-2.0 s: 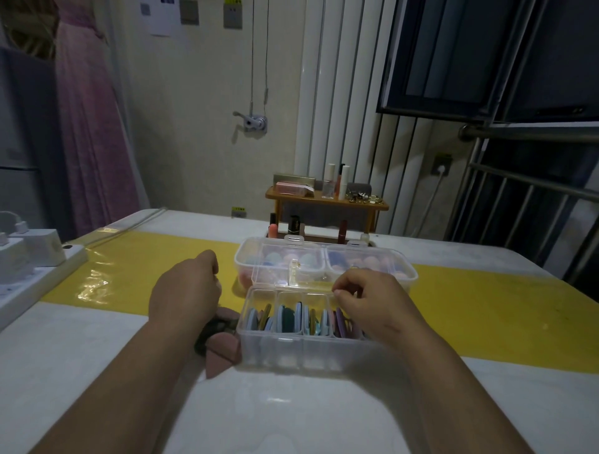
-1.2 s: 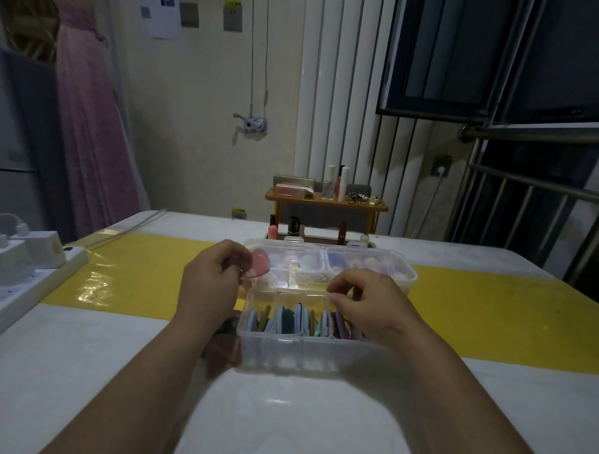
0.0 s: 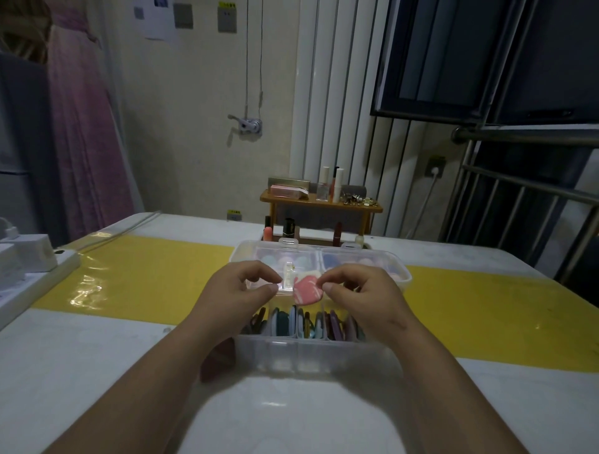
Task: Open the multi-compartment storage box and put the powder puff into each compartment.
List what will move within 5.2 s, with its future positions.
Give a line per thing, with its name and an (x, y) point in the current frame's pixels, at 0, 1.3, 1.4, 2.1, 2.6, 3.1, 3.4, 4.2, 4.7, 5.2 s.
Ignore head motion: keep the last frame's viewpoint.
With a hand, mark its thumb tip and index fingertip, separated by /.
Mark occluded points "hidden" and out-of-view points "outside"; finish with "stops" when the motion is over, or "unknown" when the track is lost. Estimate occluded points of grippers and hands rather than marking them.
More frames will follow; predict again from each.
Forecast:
bright pink powder puff: (307, 290) (373, 333) stops
round mauve powder puff: (222, 320) (222, 320) (222, 320) (222, 320) (226, 318) (224, 300) (235, 272) (293, 288) (342, 283) (384, 306)
left hand: (276, 281)/(282, 280) (242, 285)/(258, 278) (236, 284)/(252, 276) (229, 302)/(226, 306) (227, 303)/(228, 288) (210, 293)/(219, 285) (215, 271)/(225, 267) (275, 283)/(283, 281) (271, 283)/(278, 281) (274, 288)/(282, 286)
right hand: (323, 281)/(315, 281) (356, 286)/(353, 294) (353, 288)/(349, 293) (306, 331)/(303, 298) (310, 322)/(311, 297) (310, 308)/(313, 296) (315, 299)/(315, 289) (312, 289)/(301, 284) (355, 283)/(346, 279) (386, 285)/(381, 294)

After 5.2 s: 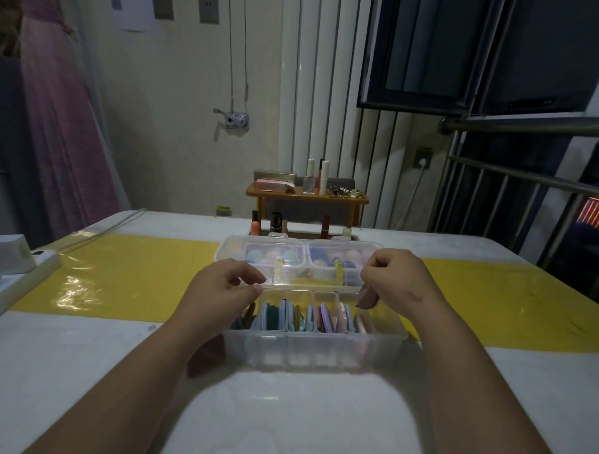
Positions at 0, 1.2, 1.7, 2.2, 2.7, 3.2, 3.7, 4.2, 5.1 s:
round mauve powder puff: (368, 296) (374, 318) hidden hidden hidden hidden hidden hidden hidden
round dark green powder puff: (191, 328) (191, 328) (191, 328) (185, 332) (190, 317) (221, 261) (274, 273) (322, 276) (375, 313)
left hand: (260, 282)/(267, 279) (257, 282)/(264, 280) (203, 290)/(224, 284) (204, 314)/(204, 319) (192, 292)/(201, 293) (216, 254)/(205, 257) (258, 273)/(261, 269) (264, 278)/(267, 277) (249, 277)/(255, 276)
right hand: (370, 275)/(365, 283) (358, 292)/(364, 298) (330, 281)/(328, 288) (319, 290)/(313, 294) (317, 291)/(312, 294) (316, 284)/(310, 288) (299, 284)/(286, 267) (334, 267)/(328, 266) (366, 283)/(367, 290)

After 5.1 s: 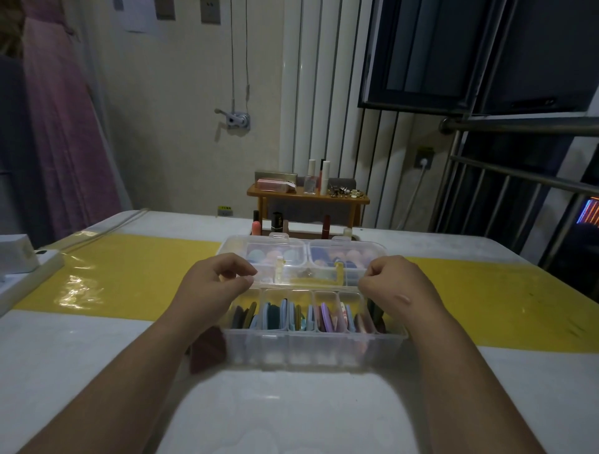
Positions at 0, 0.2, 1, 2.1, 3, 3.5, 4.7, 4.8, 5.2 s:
round dark green powder puff: hidden hidden (188, 337) (200, 300) (267, 281) (323, 278) (384, 320) stops
left hand: (250, 276)/(255, 275) (247, 274)/(253, 273) (206, 315)/(216, 317) (203, 277)/(206, 274) (261, 266)/(260, 266) (261, 267)/(265, 267) (215, 288)/(234, 278) (207, 294)/(230, 285) (208, 325)/(217, 324)
right hand: (366, 283)/(368, 290) (357, 289)/(363, 293) (337, 279)/(330, 282) (321, 282)/(312, 286) (302, 286)/(280, 270) (332, 269)/(325, 269) (376, 295)/(372, 298) (376, 297)/(372, 301) (378, 302)/(374, 299)

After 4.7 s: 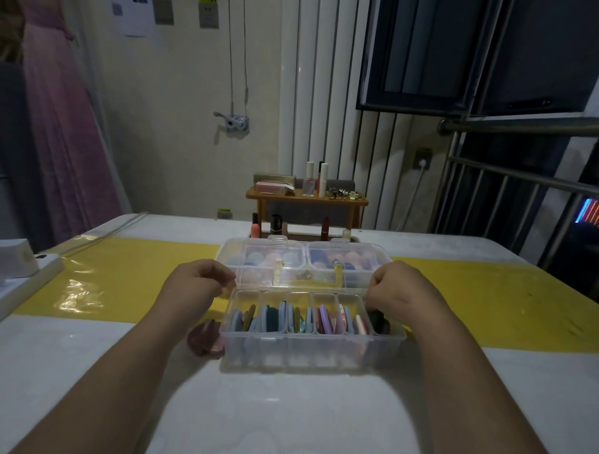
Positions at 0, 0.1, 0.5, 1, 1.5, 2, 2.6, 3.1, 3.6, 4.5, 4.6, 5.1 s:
dusty pink teardrop powder puff: (211, 338) (211, 338) (211, 338) (211, 338) (209, 329) (215, 286) (262, 275) (280, 285) (356, 280) (374, 301) (378, 300) (373, 314)
left hand: (214, 291)/(233, 280) (206, 297)/(229, 288) (208, 328)/(216, 327) (214, 323)/(217, 318) (214, 319)/(204, 316) (212, 276)/(202, 276) (248, 267)/(252, 265) (269, 278)/(274, 276) (249, 270)/(255, 268) (233, 275)/(240, 271) (232, 275)/(240, 271) (228, 275)/(235, 271)
right hand: (375, 297)/(371, 300) (375, 298)/(371, 302) (377, 304)/(373, 301) (361, 277)/(362, 281) (342, 276)/(338, 282) (335, 276)/(332, 283) (311, 278)/(301, 269) (297, 281)/(286, 269) (361, 256)/(353, 267) (369, 266)/(376, 288) (375, 272)/(378, 287) (368, 297)/(364, 296)

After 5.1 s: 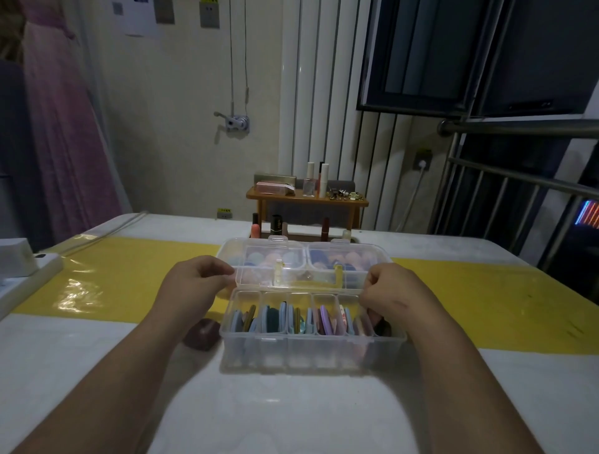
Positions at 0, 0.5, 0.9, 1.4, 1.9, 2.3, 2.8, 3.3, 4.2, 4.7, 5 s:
round mauve powder puff: (202, 335) (202, 335) (204, 335) (225, 266) (280, 280) (300, 289) (301, 292) (296, 310) (294, 316) (296, 323) (296, 326)
left hand: (228, 276)/(236, 272) (207, 320)/(216, 316) (208, 319)/(207, 316) (228, 263)/(221, 265) (275, 276)/(273, 276) (279, 310)/(300, 309) (315, 347)/(313, 321) (314, 357)/(310, 326) (285, 299)/(285, 301) (242, 288)/(253, 275) (232, 291)/(249, 281)
right hand: (369, 298)/(365, 296) (372, 297)/(365, 299) (373, 296)/(367, 292) (324, 280)/(316, 279) (296, 280)/(290, 279) (316, 281)/(307, 281) (319, 284)/(309, 284) (310, 285)/(296, 288) (304, 294)/(298, 294) (295, 304)/(299, 298) (299, 305)/(300, 310)

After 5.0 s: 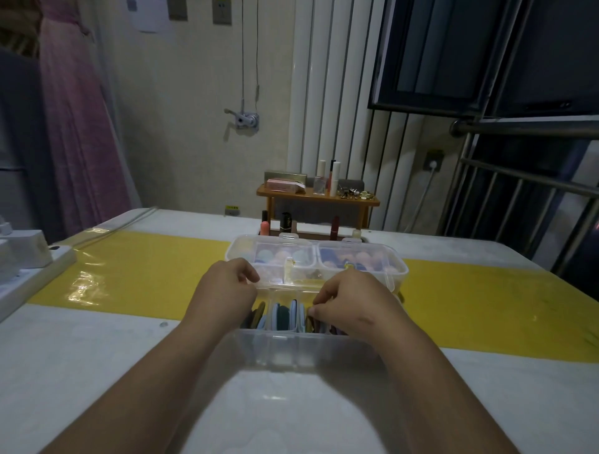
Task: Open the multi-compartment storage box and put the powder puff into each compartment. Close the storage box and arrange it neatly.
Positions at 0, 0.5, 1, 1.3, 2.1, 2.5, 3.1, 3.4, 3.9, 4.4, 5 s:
clear compartment box with yellow handle: (315, 332) (315, 332) (315, 332) (315, 332) (314, 332) (301, 322) (305, 322) (304, 321) (306, 318) stops
round mauve powder puff: (315, 324) hidden hidden hidden (308, 310) (308, 310) (308, 310) (308, 310) hidden hidden hidden
left hand: (243, 288)/(259, 278) (245, 287)/(258, 281) (246, 286)/(258, 280) (244, 286)/(243, 269) (245, 279)/(244, 267) (235, 277)/(232, 252) (210, 226)/(238, 234) (204, 220)/(232, 252) (246, 277)/(247, 274) (266, 291)/(265, 273) (270, 304)/(247, 262)
right hand: (310, 303)/(311, 308) (318, 316)/(316, 311) (319, 320)/(316, 312) (315, 317)/(310, 316) (382, 285)/(383, 277) (367, 268)/(378, 259) (396, 227)/(373, 239) (382, 238)/(369, 252) (357, 288)/(355, 276) (338, 304)/(342, 278) (335, 312)/(346, 266)

